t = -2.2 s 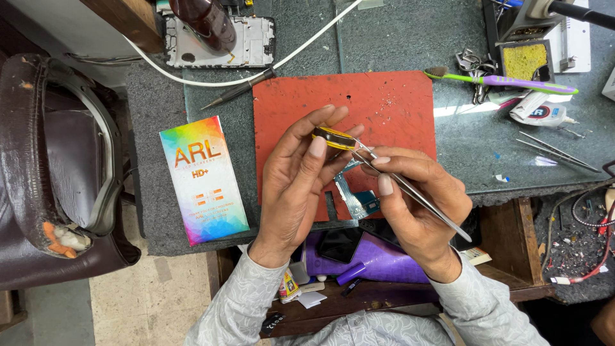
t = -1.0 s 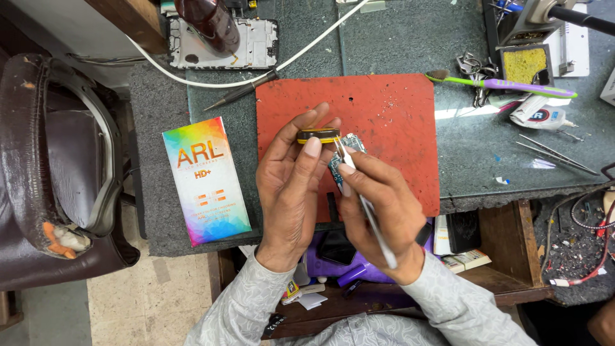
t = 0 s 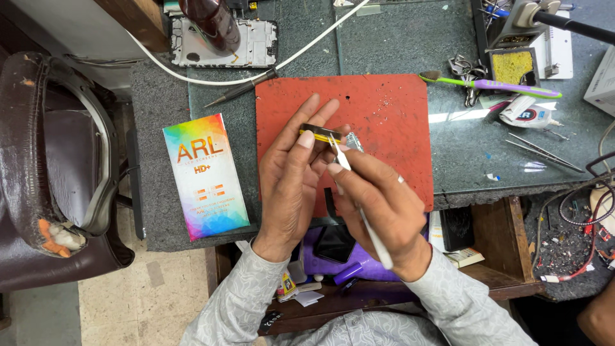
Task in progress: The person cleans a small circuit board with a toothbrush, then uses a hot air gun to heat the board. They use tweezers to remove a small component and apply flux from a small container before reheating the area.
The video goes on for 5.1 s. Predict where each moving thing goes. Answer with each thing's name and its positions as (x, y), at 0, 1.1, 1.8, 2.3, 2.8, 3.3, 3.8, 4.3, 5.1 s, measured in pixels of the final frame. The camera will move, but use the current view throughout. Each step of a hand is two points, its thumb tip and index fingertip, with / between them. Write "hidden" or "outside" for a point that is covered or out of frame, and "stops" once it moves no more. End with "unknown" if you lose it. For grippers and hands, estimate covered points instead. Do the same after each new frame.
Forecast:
small round yellow flux container: (321, 136) (331, 141) (309, 104) (312, 120) (299, 118) (302, 107) (313, 103) (306, 96) (306, 96)
round metal lid: (322, 132) (332, 134) (347, 65) stops
flat steel tweezers: (360, 204) (449, 166) (399, 64) hidden hidden hidden hidden hidden hidden
left hand: (308, 137)/(314, 97) (332, 145)/(324, 101) (308, 121)/(303, 70) (323, 136)/(309, 73) (313, 135)/(304, 70) (315, 129)/(278, 62) (323, 125)/(295, 59) (325, 118)/(284, 59) unknown
right hand: (343, 178)/(339, 162) (398, 133)/(393, 108) (371, 56)/(369, 39) outside outside outside outside outside (381, 213)/(356, 164)

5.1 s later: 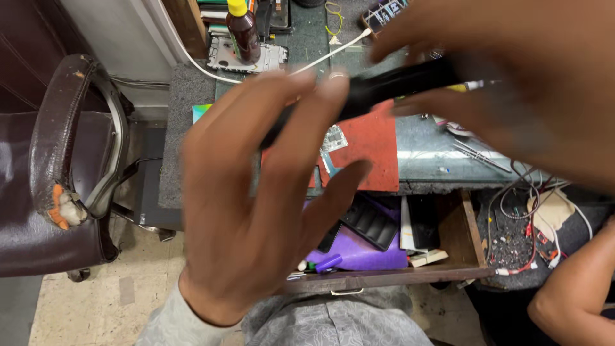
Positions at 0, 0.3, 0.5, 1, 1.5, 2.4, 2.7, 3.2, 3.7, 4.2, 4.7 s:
flat steel tweezers: hidden (380, 76) (459, 165) (413, 103) (377, 98) (369, 101) (369, 100) (368, 100) (369, 100) (420, 113) (409, 148)
black hot air gun: (360, 94) (291, 88) (299, 22) outside outside outside outside outside outside (344, 13) (369, 46)
left hand: (343, 164)/(318, 103) (304, 96)/(289, 67) (329, 31)/(301, 5) outside outside outside outside outside outside outside/(366, 14) outside/(389, 28)
right hand: (385, 109)/(375, 73) (360, 87)/(327, 45) (420, 131)/(399, 100) (427, 69)/(392, 99) (349, 106)/(350, 97) (341, 105)/(339, 97) (342, 104)/(339, 98) (340, 106)/(339, 98) (342, 105)/(341, 98) (396, 114)/(393, 117) (384, 150)/(381, 142)

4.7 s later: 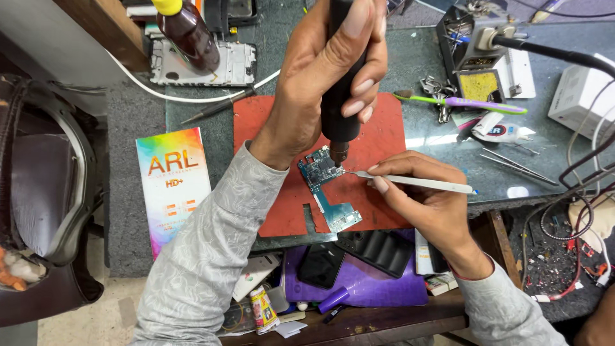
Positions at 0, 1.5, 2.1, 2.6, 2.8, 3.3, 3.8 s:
flat steel tweezers: (411, 181) (397, 181) (393, 182) stops
left hand: (351, 17)/(371, 48) (358, 51)/(397, 49) (365, 44)/(392, 13) (371, 47)/(392, 7) (366, 46)/(387, 5) (362, 48)/(389, 3) (359, 44)/(403, 38)
right hand: (380, 183)/(376, 172) (369, 179)/(363, 166) (365, 180)/(360, 165) stops

